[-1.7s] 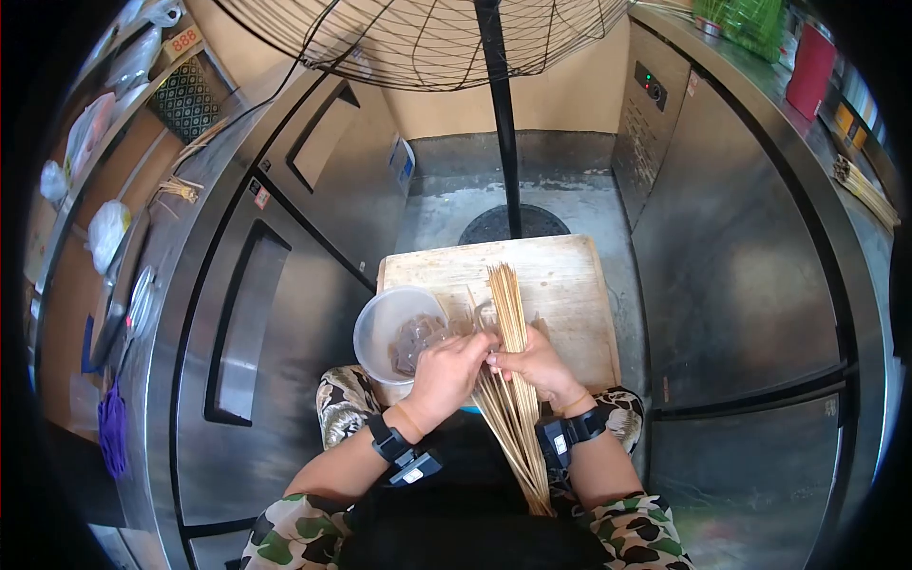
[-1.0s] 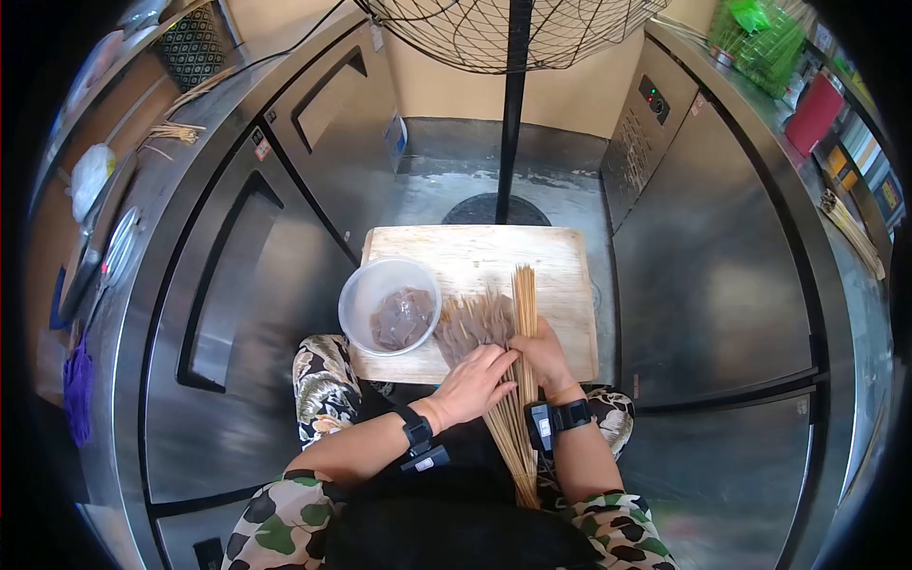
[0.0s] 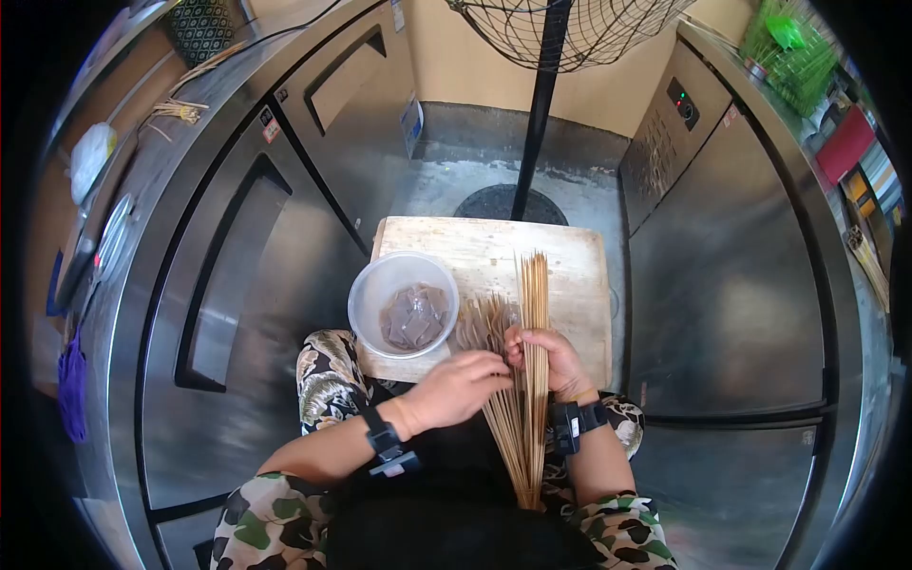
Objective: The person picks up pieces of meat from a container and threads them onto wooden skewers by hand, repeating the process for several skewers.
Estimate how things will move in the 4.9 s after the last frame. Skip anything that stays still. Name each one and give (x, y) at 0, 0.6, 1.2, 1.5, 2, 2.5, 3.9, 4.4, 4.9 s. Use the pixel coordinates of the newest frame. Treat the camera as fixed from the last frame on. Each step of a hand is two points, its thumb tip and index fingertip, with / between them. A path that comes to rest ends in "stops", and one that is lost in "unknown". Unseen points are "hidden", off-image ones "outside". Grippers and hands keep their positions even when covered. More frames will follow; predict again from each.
thin translucent meat slice: hidden (418, 308) (409, 281) (444, 260) (462, 238) (477, 245) (489, 275) (501, 320) (500, 310)
left hand: (492, 391)/(508, 385) (421, 319)/(413, 320) (407, 279)/(416, 271) (435, 248)/(443, 241) (464, 227)/(470, 219) (484, 252)/(492, 244) (484, 281)/(476, 260) (497, 359)/(509, 333) (439, 299)/(430, 293)
right hand: (523, 331)/(514, 340) (510, 334)/(506, 335) (506, 341)/(506, 333) (507, 343)/(503, 335) (501, 346)/(498, 340) (501, 348)/(500, 342) (505, 342)/(504, 337) (507, 343)/(504, 336) (516, 342)/(512, 337)

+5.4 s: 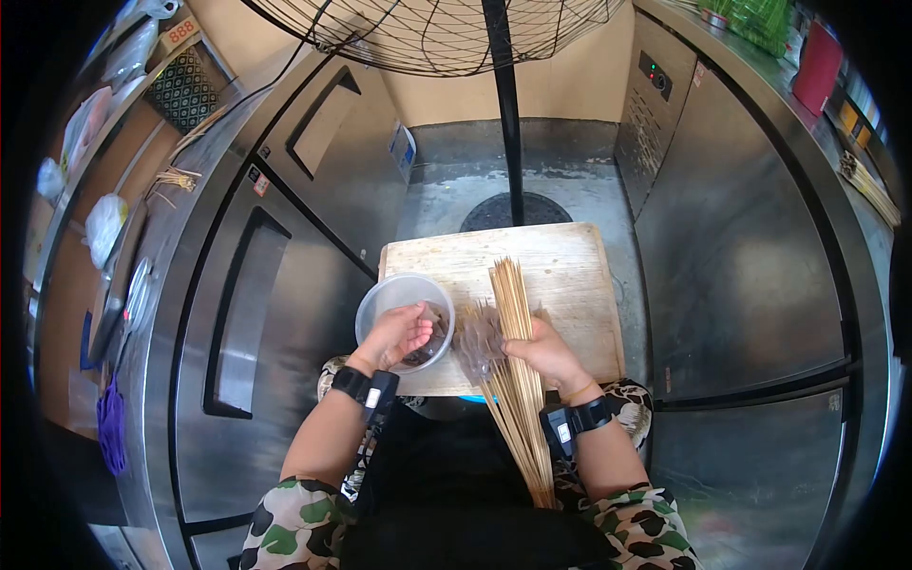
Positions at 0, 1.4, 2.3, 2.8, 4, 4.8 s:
thin translucent meat slice: (429, 321) (460, 288) (469, 292) (479, 312) (487, 321) hidden
thin translucent meat slice: hidden hidden hidden hidden (428, 321) (442, 270)
left hand: (422, 304)/(427, 313) (454, 271)/(454, 269) (454, 275)/(455, 267) (476, 321)/(470, 303) (424, 332)/(419, 324) (441, 265)/(447, 250)
right hand: (504, 345)/(500, 336) (485, 350)/(486, 346) (488, 349)/(488, 345) (493, 347)/(492, 340) (503, 342)/(498, 334) (493, 347)/(493, 338)

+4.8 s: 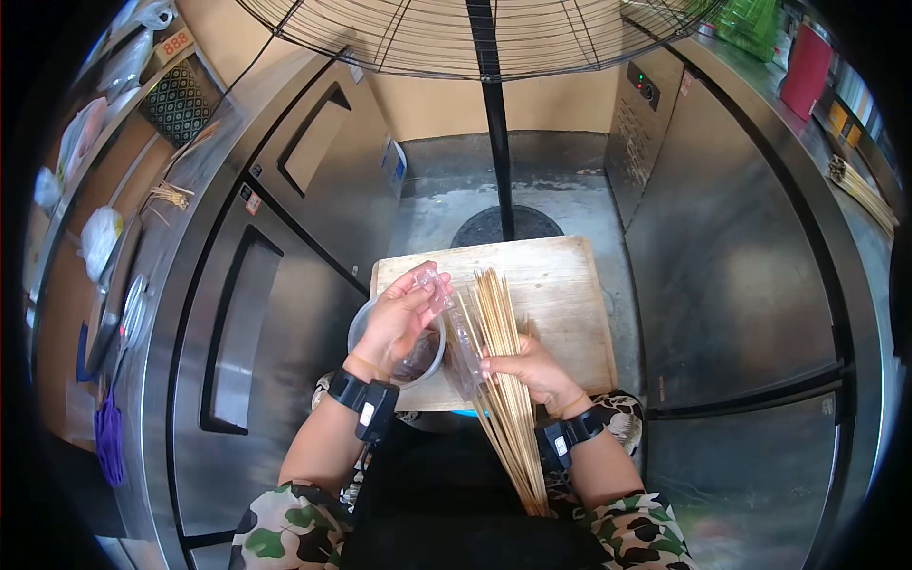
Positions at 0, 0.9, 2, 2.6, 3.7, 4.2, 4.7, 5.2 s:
bundle of wooden skewers: (510, 390) (508, 394) (508, 392) (515, 394) (503, 429) (516, 417) stops
thin translucent meat slice: (432, 288) (456, 309) (461, 315) (477, 338) (482, 362) (495, 357) hidden hidden
left hand: (430, 283)/(436, 268) (447, 296)/(449, 287) (446, 297)/(452, 287) (473, 341)/(457, 316) (493, 440)/(509, 439) (509, 433)/(526, 425) (504, 433)/(517, 428) (487, 411)/(481, 402)
right hand: (483, 362)/(483, 354) (477, 369)/(480, 356) (480, 367)/(482, 354) (489, 361)/(485, 346) (498, 401)/(496, 386) (507, 389)/(510, 379) (491, 395)/(497, 387) (503, 400)/(505, 397)

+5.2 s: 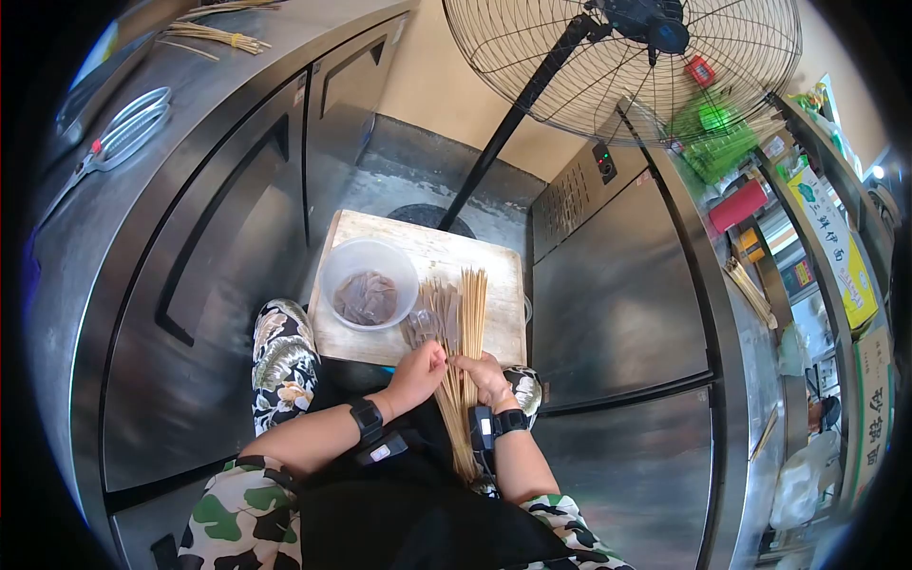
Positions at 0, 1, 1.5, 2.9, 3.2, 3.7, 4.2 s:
bundle of wooden skewers: (462, 376) (465, 371) (472, 366) (466, 358) stops
thin translucent meat slice: hidden hidden hidden hidden (384, 298) (380, 274) (381, 266)
left hand: (444, 365)/(440, 357) (451, 325)/(447, 323) (458, 354)/(455, 353) (387, 305)/(386, 286) (381, 312)/(382, 307) (386, 266)/(385, 273) (380, 248)/(387, 247)
right hand: (453, 360)/(453, 358) (458, 356)/(456, 351) (471, 349)/(470, 345) (458, 320)/(458, 318) stops

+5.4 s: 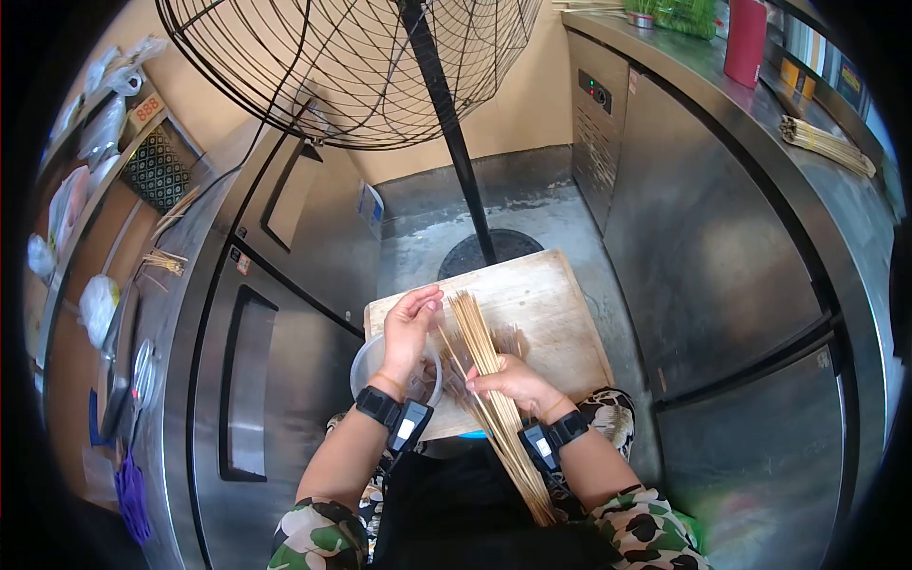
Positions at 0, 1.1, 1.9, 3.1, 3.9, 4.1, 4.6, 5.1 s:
thin translucent meat slice: (432, 308) (438, 319) (448, 322) (461, 368) hidden hidden hidden hidden
thin translucent meat slice: hidden hidden hidden hidden (408, 352) (427, 369) (407, 326) (405, 288)
left hand: (434, 302)/(437, 287) (424, 304)/(427, 296) (448, 340)/(433, 325) (422, 375)/(415, 372) (403, 350)/(406, 338) (417, 358)/(419, 341) (413, 332)/(399, 306) (416, 296)/(395, 266)

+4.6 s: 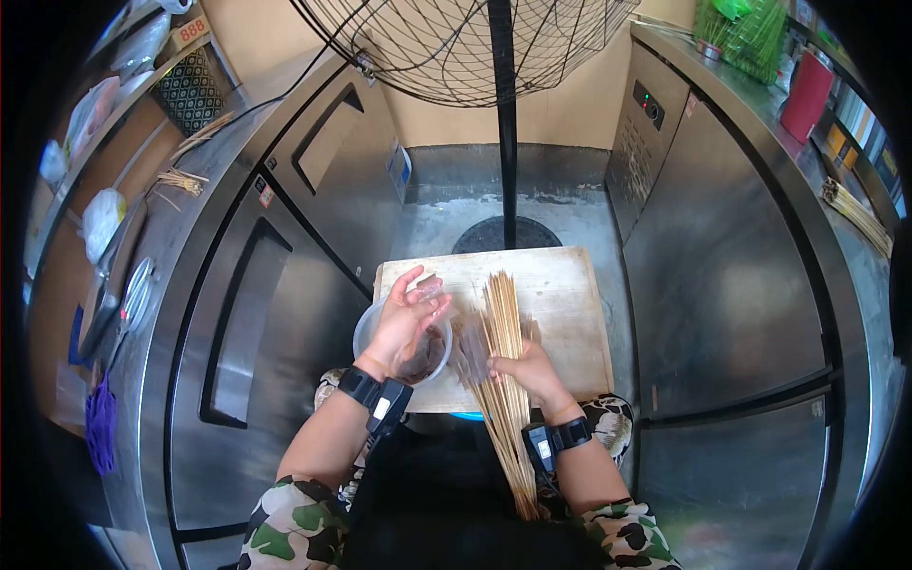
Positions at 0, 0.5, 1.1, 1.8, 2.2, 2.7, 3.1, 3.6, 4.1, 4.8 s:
thin translucent meat slice: (429, 292) (435, 253) (442, 270) (454, 292) (458, 290) (466, 299) (482, 345) hidden hidden hidden
thin translucent meat slice: hidden hidden hidden hidden hidden hidden hidden (416, 341) (400, 341) (452, 274)
left hand: (435, 300)/(424, 270) (445, 263)/(428, 228) (448, 279)/(446, 249) (448, 283)/(455, 278) (447, 280)/(449, 270) (466, 314)/(453, 291) (465, 342)/(468, 325) (415, 358)/(408, 343) (405, 329)/(406, 341) (449, 269)/(457, 262)

